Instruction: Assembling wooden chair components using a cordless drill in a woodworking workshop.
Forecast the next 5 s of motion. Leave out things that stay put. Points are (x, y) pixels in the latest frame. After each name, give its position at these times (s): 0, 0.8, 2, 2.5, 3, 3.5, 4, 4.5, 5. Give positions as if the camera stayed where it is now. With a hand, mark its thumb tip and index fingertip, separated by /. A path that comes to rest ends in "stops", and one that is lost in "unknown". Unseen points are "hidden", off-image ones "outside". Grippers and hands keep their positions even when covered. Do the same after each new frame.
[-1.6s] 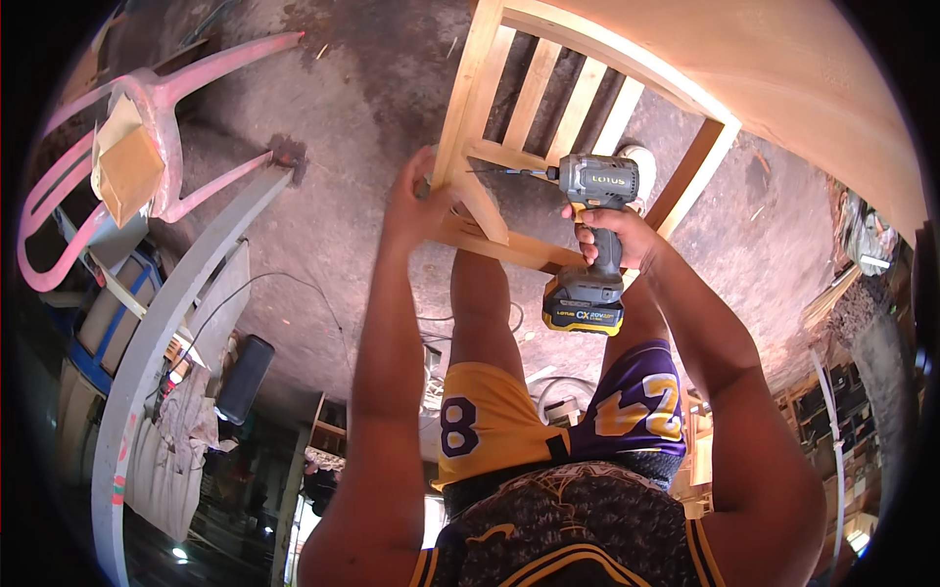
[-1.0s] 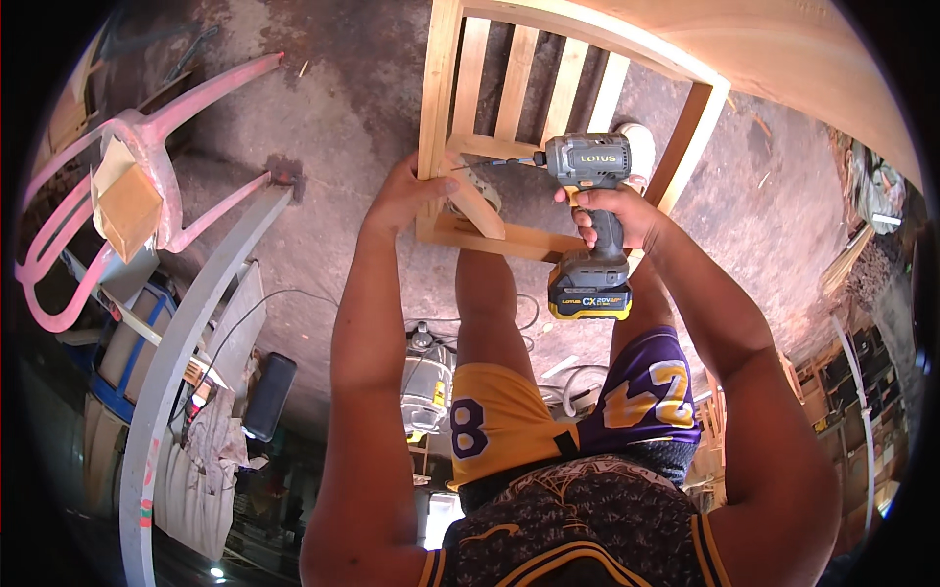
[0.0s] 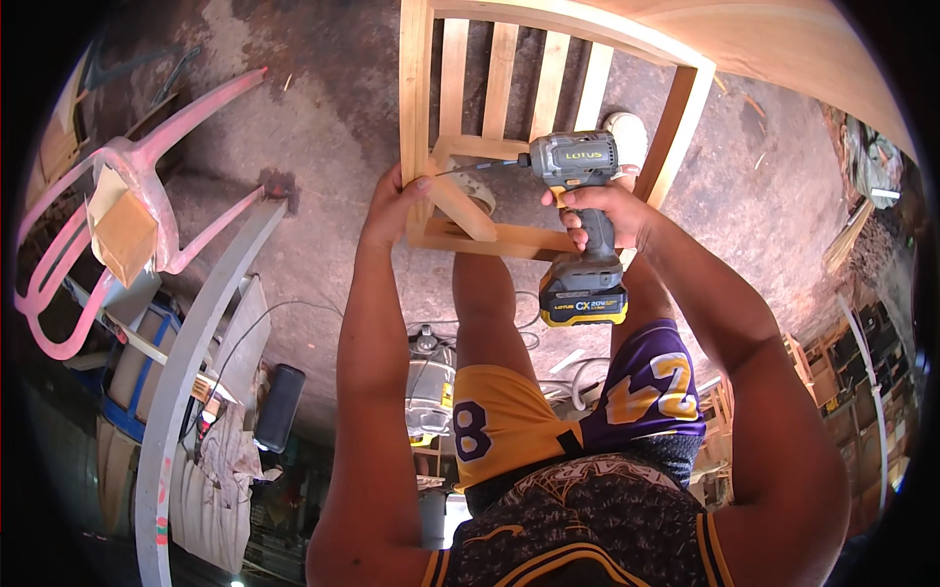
left hand: (430, 180)/(431, 165) (438, 193)/(429, 166) (441, 191)/(434, 164) (446, 190)/(440, 166) stops

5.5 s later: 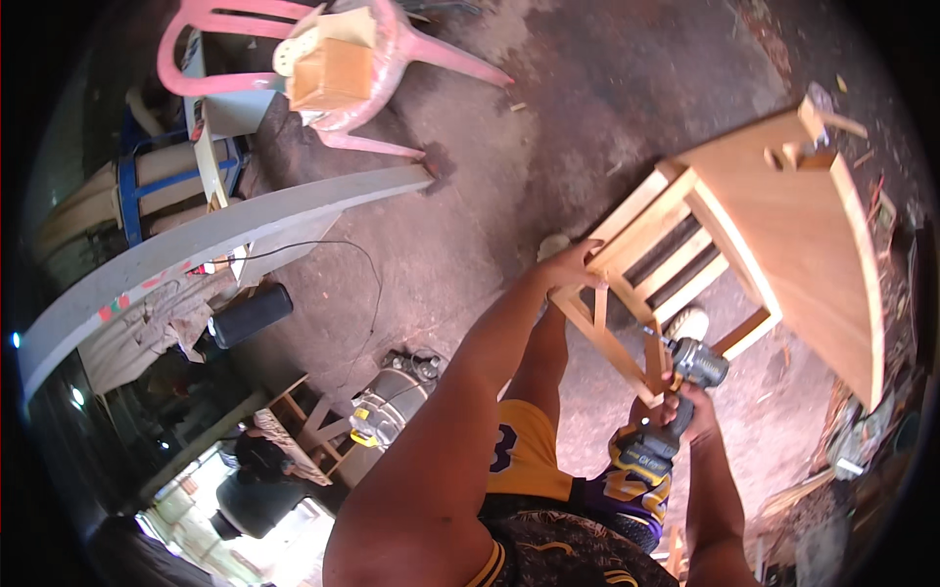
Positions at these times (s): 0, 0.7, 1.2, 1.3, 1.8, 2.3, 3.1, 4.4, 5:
grey and yellow cordless drill: (676, 406) (640, 374) (576, 339) (582, 343) (663, 407) (684, 448) (669, 417) (717, 353) (701, 341)
wooden chair with desk arm: (690, 264) (710, 263) stops
small dark screw: hidden hidden hidden hidden hidden (637, 340) (617, 325) (628, 307) (617, 304)
left hand: (603, 285)/(603, 251) (379, 76)/(375, 81) (354, 70)/(352, 72) (344, 72)/(342, 73) (558, 242)/(561, 233) (623, 330)/(627, 328) (602, 324)/(604, 322) (621, 306)/(621, 303) (607, 305)/(604, 304)
right hand: (686, 384)/(667, 376) (652, 349)/(636, 341) (587, 318)/(575, 298) (591, 323)/(577, 301) (655, 395)/(652, 371) (677, 437)/(676, 425) (668, 403)/(659, 384) (697, 329)/(698, 334) (679, 317)/(684, 327)

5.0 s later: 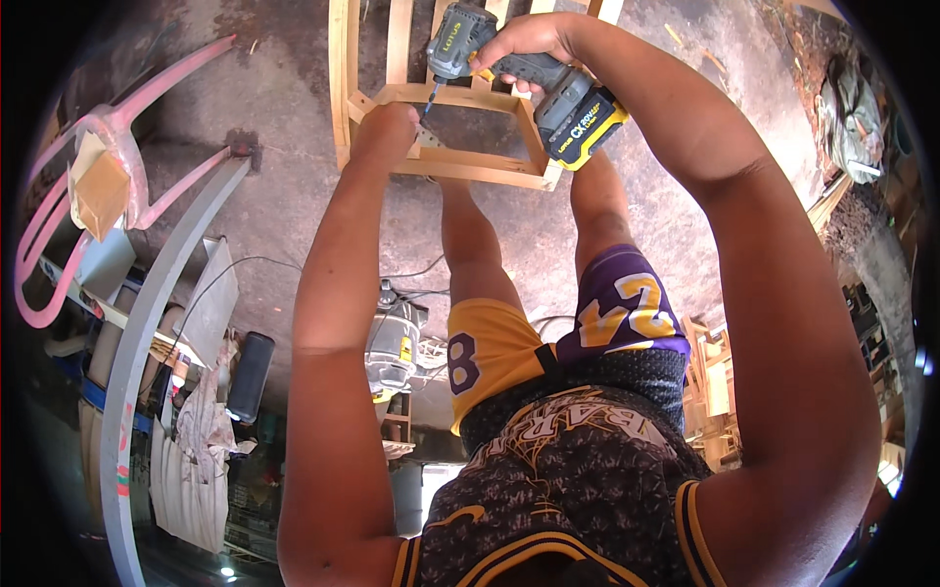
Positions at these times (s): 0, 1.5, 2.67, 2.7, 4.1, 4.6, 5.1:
wooden chair with desk arm: (467, 44) (451, 46) (454, 50) (453, 49) (447, 58) stops
small dark screw: (423, 116) (428, 139) (440, 142) (440, 141) hidden hidden hidden
left hand: (411, 126)/(411, 127) (415, 154)/(410, 134) (414, 157)/(427, 142) (414, 157)/(426, 142) (410, 158)/(432, 142) stops
right hand: (471, 73)/(495, 78) (497, 70)/(506, 89) (493, 77)/(505, 94) (493, 77)/(506, 95) (486, 79)/(504, 95) (488, 85)/(504, 99) (485, 89)/(499, 104)

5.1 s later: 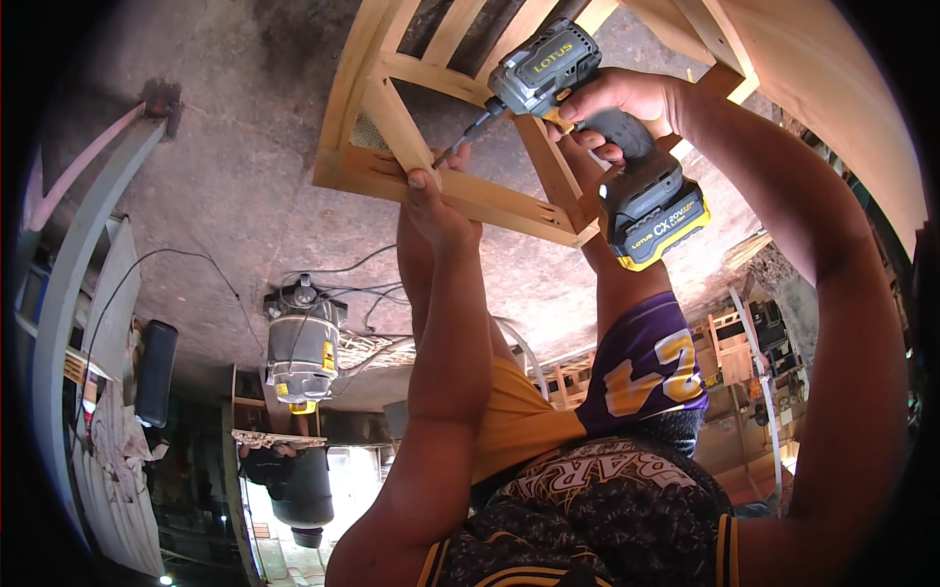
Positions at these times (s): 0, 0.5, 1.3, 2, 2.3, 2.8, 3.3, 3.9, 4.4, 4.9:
grey and yellow cordless drill: (608, 135) (609, 136) (658, 166) (704, 254) (707, 254) (668, 251) (648, 251) (657, 254) (641, 245) (505, 205)
wooden chair with desk arm: (507, 51) (510, 49) (541, 41) (591, 20) (646, 36) (614, 28) (609, 30) (621, 24) (621, 24) (573, 15)
left hand: (408, 182)/(426, 148) (392, 191)/(407, 139) (426, 179)/(334, 170) (426, 191)/(410, 173) (368, 178)/(320, 139) (358, 86)/(299, 50) (378, 41)/(327, 11) (354, 122)/(335, 70) (377, 105)/(356, 56) (347, 24)/(341, 43)
right hand: (564, 121)/(562, 140) (563, 116)/(564, 139) (631, 128)/(599, 136) (707, 224)/(675, 221) (714, 227)/(683, 219) (675, 216)/(638, 209) (657, 211)/(619, 205) (668, 224)/(628, 210) (647, 216)/(611, 202) (504, 155)/(482, 157)

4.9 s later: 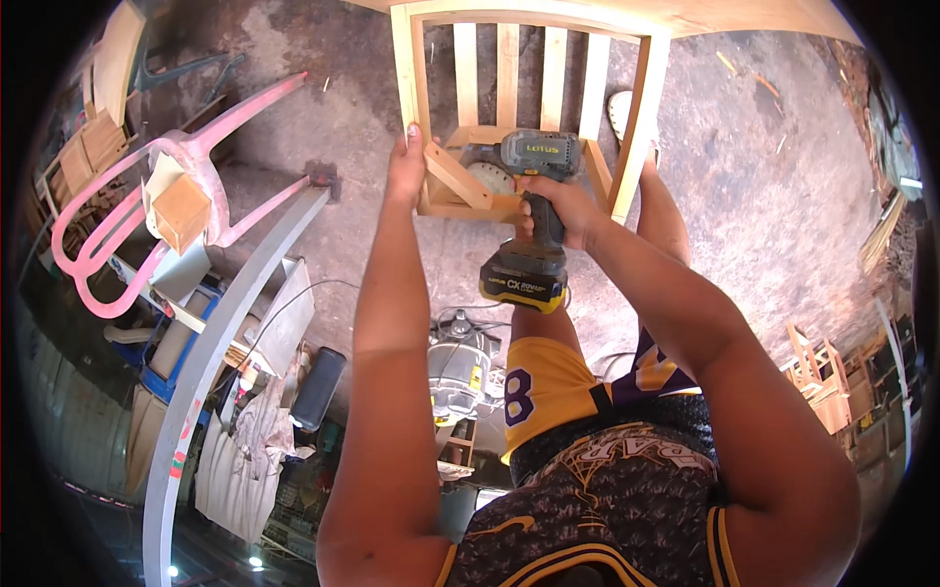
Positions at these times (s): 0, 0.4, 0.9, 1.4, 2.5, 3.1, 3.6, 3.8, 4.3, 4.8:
grey and yellow cordless drill: (538, 216) (530, 217) (537, 211) (531, 196) (539, 213) (544, 207) (544, 200) stops
wooden chair with desk arm: (529, 73) (523, 74) (518, 69) (512, 63) (506, 62) (508, 65) (505, 65) (506, 67) (509, 71) (516, 75)
left hand: (418, 125)/(425, 134) (424, 126)/(421, 120) (425, 127)/(419, 120) (430, 131)/(419, 122) (417, 128)/(416, 120) (421, 128)/(422, 121) (419, 128)/(419, 120) (418, 127)/(419, 120) (416, 126)/(415, 119) (415, 125)/(412, 116)
right hand: (524, 181)/(516, 187) (521, 186)/(511, 194) (523, 177)/(513, 188) (511, 165)/(504, 173) (527, 180)/(514, 191) (526, 177)/(518, 188) stops

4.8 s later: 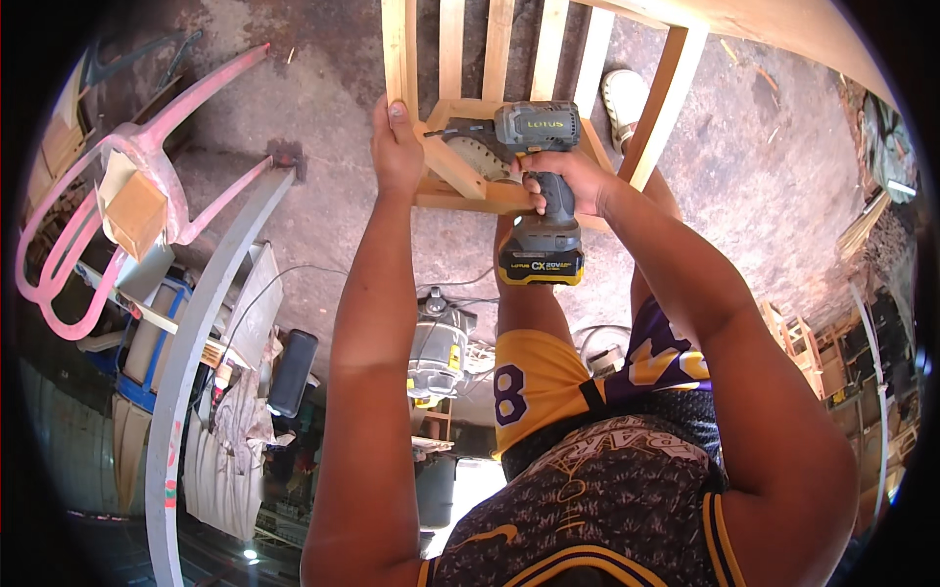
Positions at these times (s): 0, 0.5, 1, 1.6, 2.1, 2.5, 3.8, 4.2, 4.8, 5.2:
grey and yellow cordless drill: (545, 189) (551, 187) (596, 199) (602, 170) (604, 162) (602, 155) (596, 137) (595, 136) (747, 220) (800, 240)
left hand: (399, 103)/(393, 92) (428, 105)/(399, 96) (420, 112)/(403, 101) (426, 115)/(393, 93) (430, 117)/(396, 92) (430, 118)/(395, 93) (434, 115)/(395, 93) (434, 115)/(392, 95) (518, 216)/(493, 192) (482, 199)/(446, 156)
right hand: (524, 162)/(518, 171) (529, 159)/(517, 167) (566, 178)/(562, 189) (559, 157)/(567, 173) (556, 149)/(568, 166) (555, 142)/(564, 158) (557, 137)/(565, 150) (553, 134)/(559, 149) (736, 206)/(711, 198) (800, 221)/(776, 210)

